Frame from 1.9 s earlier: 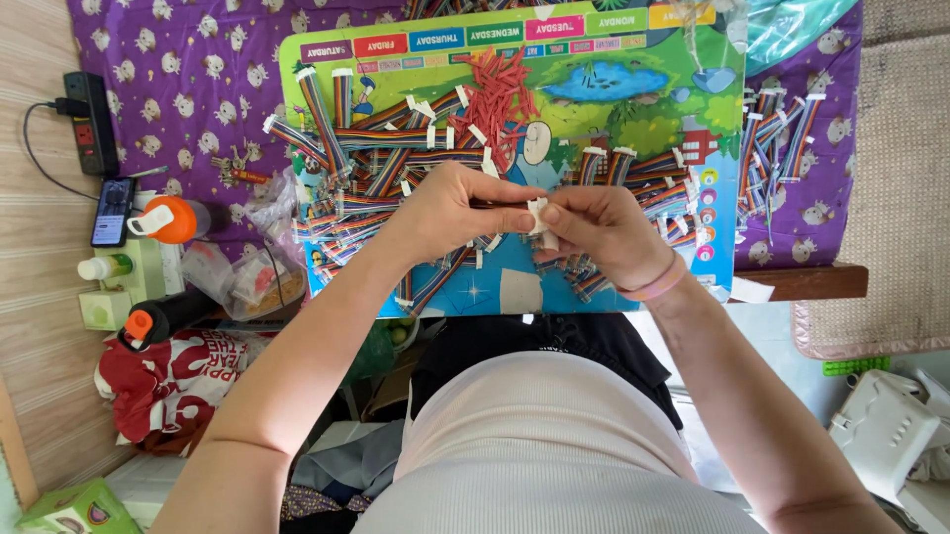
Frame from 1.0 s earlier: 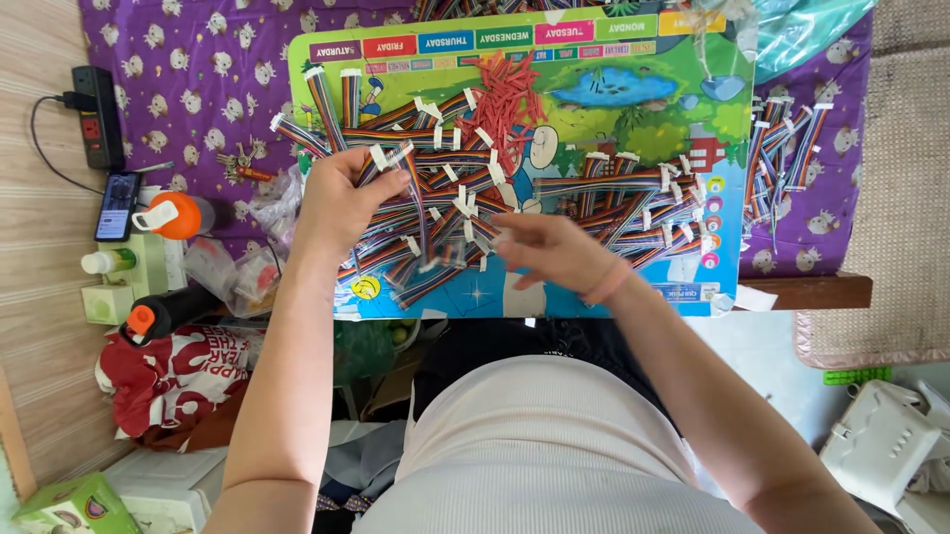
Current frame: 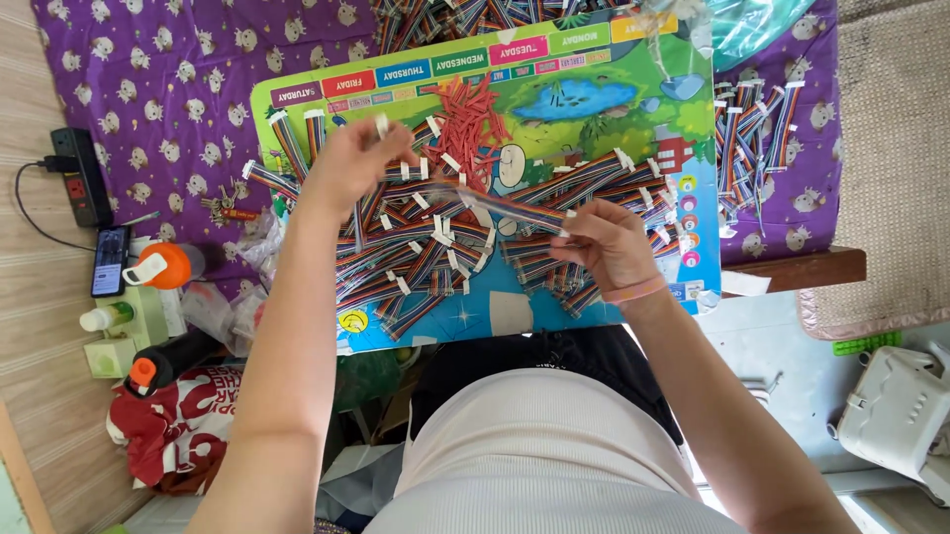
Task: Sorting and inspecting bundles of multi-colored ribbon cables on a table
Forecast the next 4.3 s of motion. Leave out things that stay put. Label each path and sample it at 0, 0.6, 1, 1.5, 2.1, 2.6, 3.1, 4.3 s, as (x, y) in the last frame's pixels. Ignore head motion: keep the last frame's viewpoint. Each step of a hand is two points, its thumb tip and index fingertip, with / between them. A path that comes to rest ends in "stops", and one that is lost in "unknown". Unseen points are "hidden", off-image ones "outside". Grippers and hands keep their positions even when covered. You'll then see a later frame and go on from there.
rainbow ribbon cable with white connector: (371, 136) (482, 146) (483, 151) (473, 195) (463, 230) (457, 246) (459, 250) (360, 178)
rainbow ribbon cable with white connector: (508, 209) (503, 207) (497, 209) (516, 211) (511, 230) (510, 245) (511, 249) (584, 231)
left hand: (408, 132)/(413, 145) (481, 157)/(485, 143) (483, 163)/(483, 149) (506, 207)/(523, 183) (488, 229)/(504, 201) (497, 238)/(509, 210) (504, 300)/(506, 208) (363, 193)/(367, 163)
right hand: (563, 219)/(566, 220) (548, 212)/(557, 209) (555, 204)/(546, 190) (521, 179)/(518, 176) (505, 216)/(501, 214) (511, 224)/(501, 218) (515, 225)/(505, 217) (643, 202)/(664, 223)

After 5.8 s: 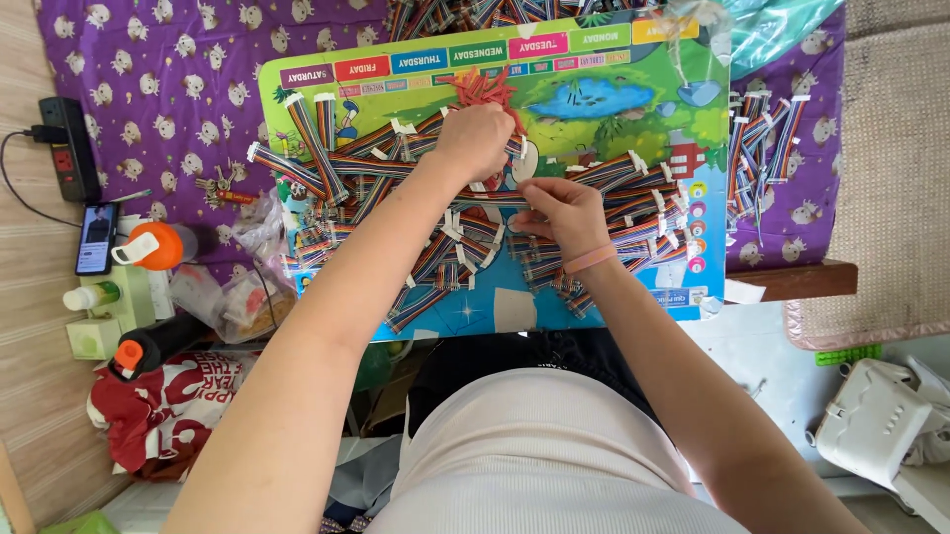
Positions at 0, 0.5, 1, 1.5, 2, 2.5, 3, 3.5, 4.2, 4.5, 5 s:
rainbow ribbon cable with white connector: (505, 145) (475, 119) (481, 147) (473, 208) (469, 215) (468, 230) (477, 241) (480, 249) (478, 244) (309, 166) (315, 167)
rainbow ribbon cable with white connector: (478, 196) (469, 178) (499, 192) (512, 222) (514, 229) (517, 243) (524, 250) (525, 253) (523, 263) (574, 242) (584, 248)
rainbow ribbon cable with white connector: (313, 144) (313, 144) (313, 144) (313, 144) (313, 144) (313, 144) (313, 144) (313, 144) (313, 144) (293, 138) (345, 171)
left hand: (496, 145)/(501, 139) (496, 131)/(497, 120) (516, 169)/(512, 152) (503, 228)/(519, 195) (502, 232)/(512, 200) (505, 240)/(516, 210) (498, 239)/(522, 213) (505, 248)/(529, 219) (515, 267)/(522, 229) (359, 172)/(338, 157) (351, 178)/(347, 183)
right hand: (526, 189)/(518, 185) (516, 151)/(513, 158) (520, 169)/(521, 166) (514, 194)/(511, 190) (517, 214)/(522, 205) (512, 219)/(508, 211) (523, 225)/(515, 223) (528, 228)/(515, 228) (520, 248)/(510, 239) (636, 216)/(624, 213) (633, 186)/(627, 188)

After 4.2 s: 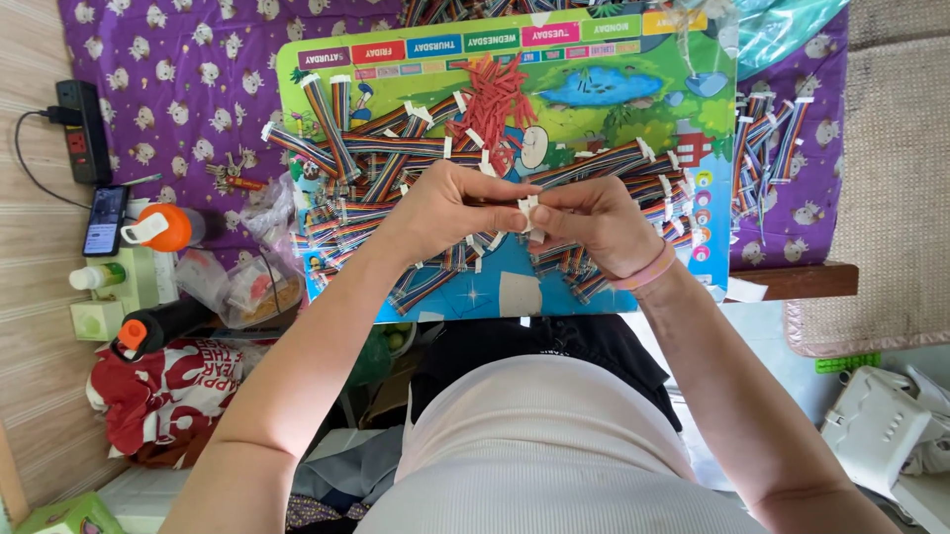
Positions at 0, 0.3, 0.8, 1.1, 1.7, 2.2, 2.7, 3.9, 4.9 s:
rainbow ribbon cable with white connector: (493, 205) (326, 135) (333, 136) (429, 196) (503, 141) (505, 126) (489, 104) (496, 176) (502, 201)
rainbow ribbon cable with white connector: (536, 225) (583, 218) (593, 224) hidden hidden hidden hidden hidden hidden
rainbow ribbon cable with white connector: (328, 125) (314, 105) (362, 140) (478, 219) (516, 185) (514, 203) (479, 181) (537, 187) (549, 201)
left hand: (529, 226)/(536, 191) (375, 142)/(355, 128) (366, 149)/(362, 155) (457, 224)/(459, 222) (498, 143)/(509, 134) (502, 135)/(510, 127) (508, 123)/(516, 107) (514, 182)/(535, 141) (513, 192)/(548, 165)
right hand: (533, 213)/(522, 206) (644, 194)/(632, 192) (642, 162)/(636, 167) (530, 158)/(519, 149) (562, 192)/(563, 180) (561, 166)/(558, 168) (528, 133)/(523, 138) (546, 170)/(540, 156) (542, 189)/(539, 192)

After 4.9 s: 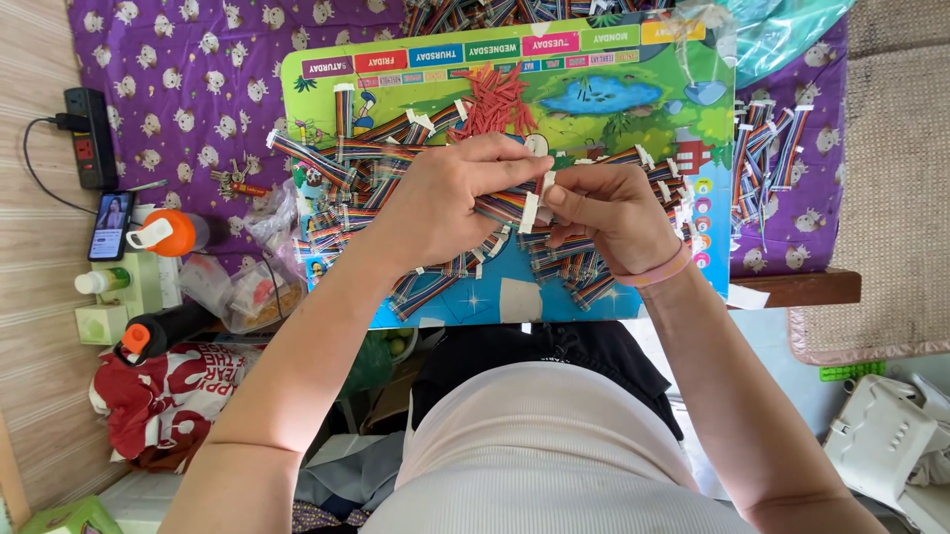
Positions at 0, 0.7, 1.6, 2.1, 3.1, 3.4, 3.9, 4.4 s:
rainbow ribbon cable with white connector: (500, 206) (500, 206) (497, 213) (325, 174) (510, 137) (520, 156) (487, 96) (511, 154)
rainbow ribbon cable with white connector: (546, 206) (547, 212) (542, 235) (623, 230) hidden hidden hidden hidden
rainbow ribbon cable with white connector: (313, 159) (313, 159) (313, 159) (291, 149) (600, 116) (635, 114) (588, 119) (546, 183)
left hand: (511, 198)/(546, 171) (522, 206)/(553, 167) (530, 235)/(543, 200) (318, 189)/(336, 159) (500, 149)/(514, 140) (509, 150)/(520, 139) (506, 113)/(507, 103) (548, 156)/(555, 146)
right hand: (540, 194)/(537, 197) (545, 196)/(533, 196) (537, 226)/(528, 218) (695, 201)/(698, 214) (665, 139)/(659, 140) (708, 129)/(698, 118) (638, 114)/(629, 112) (566, 151)/(563, 149)

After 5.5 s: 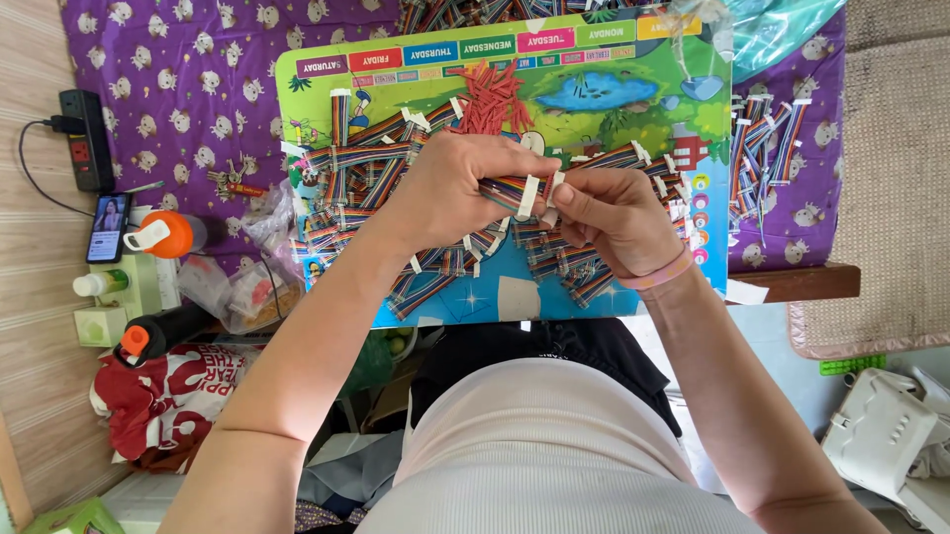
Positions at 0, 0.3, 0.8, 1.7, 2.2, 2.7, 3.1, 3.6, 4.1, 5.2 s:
rainbow ribbon cable with white connector: (502, 191) (504, 196) (502, 190) (359, 150) (379, 141) (508, 147) (510, 136) (501, 172) (497, 185) (496, 208)
rainbow ribbon cable with white connector: (552, 205) (555, 206) (561, 214) (612, 231) hidden hidden hidden hidden hidden hidden
rainbow ribbon cable with white connector: (377, 151) (377, 151) (377, 151) (377, 151) (430, 134) (510, 185) (513, 157) (517, 197) (530, 205) (538, 216)
left hand: (540, 204)/(556, 169) (545, 204)/(560, 168) (534, 211)/(550, 171) (375, 166)/(369, 143) (393, 158)/(397, 147) (497, 147)/(513, 142) (529, 141)/(533, 140) (523, 181)/(539, 151) (521, 202)/(531, 163) (534, 215)/(544, 179)
right hand: (547, 188)/(537, 195) (555, 188)/(542, 192) (560, 202)/(548, 199) (681, 205)/(671, 221) (565, 157)/(558, 144) (547, 172)/(550, 176) (543, 143)/(539, 150) (532, 160)/(527, 162) (533, 184)/(544, 150) (548, 193)/(536, 198)

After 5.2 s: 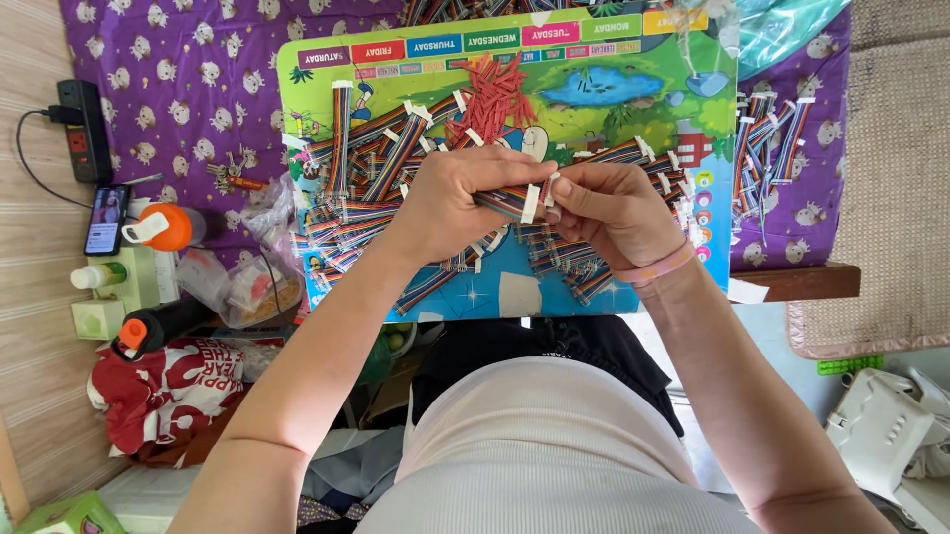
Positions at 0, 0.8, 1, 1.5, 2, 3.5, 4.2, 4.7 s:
rainbow ribbon cable with white connector: (502, 200) (501, 200) (495, 197) (490, 209) (319, 133) (505, 180) (503, 214) (509, 216)
rainbow ribbon cable with white connector: (551, 205) (544, 221) (539, 222) (536, 236) (610, 224) hidden hidden hidden
rainbow ribbon cable with white connector: (340, 135) (340, 135) (340, 135) (340, 135) (340, 135) (541, 184) (548, 217) (560, 221)
left hand: (541, 208)/(552, 171) (536, 223)/(543, 183) (529, 214)/(539, 178) (528, 231)/(537, 197) (353, 136)/(329, 144) (522, 186)/(547, 161) (512, 209)/(544, 182) (536, 213)/(560, 187)
right hand: (555, 186)/(542, 191) (544, 204)/(533, 199) (544, 207)/(531, 201) (535, 225)/(522, 211) (676, 203)/(671, 227) (537, 179)/(536, 170) (545, 198)/(535, 198) (557, 203)/(545, 209)

